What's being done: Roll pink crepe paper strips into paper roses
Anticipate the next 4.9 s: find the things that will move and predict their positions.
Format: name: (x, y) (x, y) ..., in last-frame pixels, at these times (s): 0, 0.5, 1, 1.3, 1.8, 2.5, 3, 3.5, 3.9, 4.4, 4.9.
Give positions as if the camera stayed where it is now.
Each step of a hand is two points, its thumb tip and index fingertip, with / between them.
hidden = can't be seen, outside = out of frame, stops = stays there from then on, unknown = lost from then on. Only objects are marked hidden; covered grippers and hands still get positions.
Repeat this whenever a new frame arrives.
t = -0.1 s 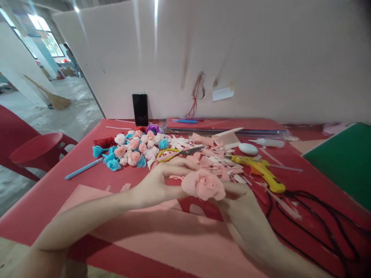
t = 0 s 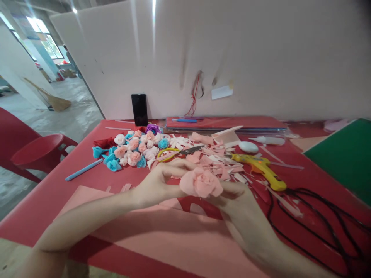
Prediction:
pink crepe paper rose: (203, 183) (199, 189) (194, 176) (194, 177) (189, 178) (192, 186) (196, 188) (196, 185) (199, 188) (197, 187) (195, 188)
left hand: (200, 192)/(208, 192) (208, 199)/(201, 201) (199, 187)/(199, 185) (197, 187)/(200, 188) (196, 189)/(193, 189) (204, 194)/(200, 193) (204, 205)/(203, 201) (201, 195)/(203, 207) (208, 194)/(207, 207) (203, 194)/(202, 203) (202, 198)/(199, 192)
right hand: (195, 190)/(194, 193) (198, 189)/(205, 213) (198, 185)/(200, 197) (197, 185)/(200, 203) (198, 189)/(203, 211) (205, 191)/(205, 218) (199, 197)/(196, 213) (198, 192)/(197, 214) (202, 194)/(199, 212) (196, 190)/(199, 206) (204, 195)/(204, 212)

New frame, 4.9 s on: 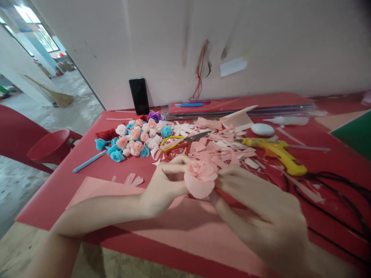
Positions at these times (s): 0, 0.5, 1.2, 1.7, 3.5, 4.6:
pink crepe paper rose: (201, 177) (205, 182) (217, 204) (222, 186) hidden (219, 196)
pink crepe paper petal: hidden hidden hidden hidden (205, 197) (197, 164)
left hand: (208, 187)/(205, 181) (210, 186)/(206, 186) (215, 197)/(209, 189) (209, 180)/(210, 182) (204, 194)/(199, 193) (195, 171)/(198, 159)
right hand: (211, 184)/(210, 202) (212, 182)/(213, 205) (221, 187)/(201, 185) (212, 183)/(206, 190) unknown

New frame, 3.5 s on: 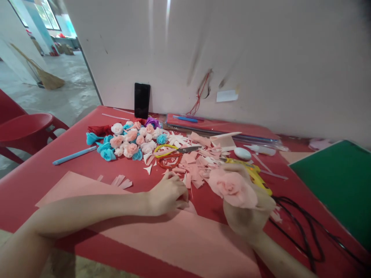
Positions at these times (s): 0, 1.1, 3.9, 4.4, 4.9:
pink crepe paper rose: hidden (208, 206) (216, 203) (216, 208) (214, 206)
pink crepe paper petal: (189, 207) (192, 174) (209, 182) stops
left hand: (188, 204)/(183, 203) (190, 181)/(195, 170) (201, 192)/(216, 195) (202, 202)/(216, 201) (202, 204)/(216, 203)

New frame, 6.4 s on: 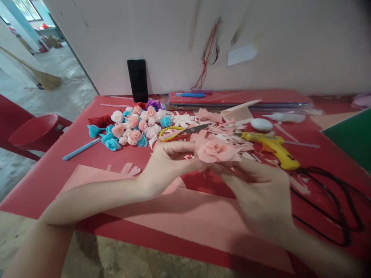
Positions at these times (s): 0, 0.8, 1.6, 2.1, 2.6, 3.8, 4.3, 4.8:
pink crepe paper rose: (215, 150) (223, 150) (217, 157) (212, 153) (208, 155) (208, 185) (206, 190) (203, 195)
left hand: (211, 162)/(216, 159) (220, 165)/(207, 163) (218, 168)/(203, 165) (211, 159)/(185, 153) (208, 161)/(183, 152) (200, 188)/(244, 169) (201, 183)/(242, 182) (208, 151)/(210, 173)
right hand: (211, 162)/(210, 177) (215, 166)/(227, 180) (203, 178)/(211, 178) (199, 170)/(201, 171) (201, 168)/(208, 180) (231, 188)/(210, 196) (231, 206)/(197, 204) unknown

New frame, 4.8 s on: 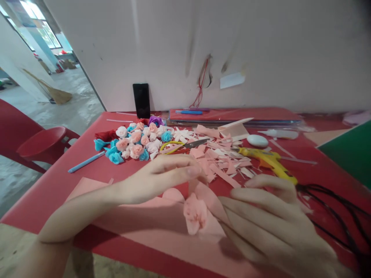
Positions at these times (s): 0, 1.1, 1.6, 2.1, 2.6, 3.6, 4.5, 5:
pink crepe paper rose: (197, 210) (194, 196) (190, 194) (190, 194) (189, 193) (189, 189) (202, 172) (231, 182)
left hand: (201, 169)/(204, 190) (215, 218)/(201, 208) (190, 206)/(198, 205) (188, 201)/(200, 204) (186, 198)/(198, 202) (189, 191)/(200, 190) (195, 169)/(201, 172) (201, 172)/(203, 188)

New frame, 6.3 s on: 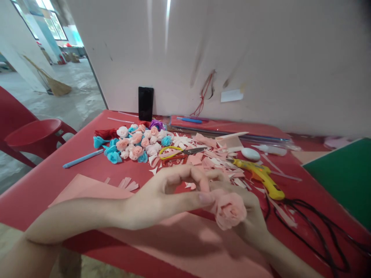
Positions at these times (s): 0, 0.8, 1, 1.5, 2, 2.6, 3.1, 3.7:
pink crepe paper rose: (228, 209) (225, 214) (223, 210) (225, 204) (225, 201) (214, 186) stops
left hand: (219, 194)/(206, 200) (218, 196)/(214, 199) (217, 192)/(212, 188) (213, 190)/(200, 184) (210, 187)/(210, 181) (201, 190)/(217, 191) (193, 184)/(216, 202) (198, 188)/(211, 195)
right hand: (212, 193)/(206, 211) (213, 200)/(212, 213) (219, 206)/(213, 215) (218, 206)/(208, 211) (221, 201)/(209, 208) (215, 191)/(212, 213) (214, 194)/(210, 215) (215, 195)/(211, 217)

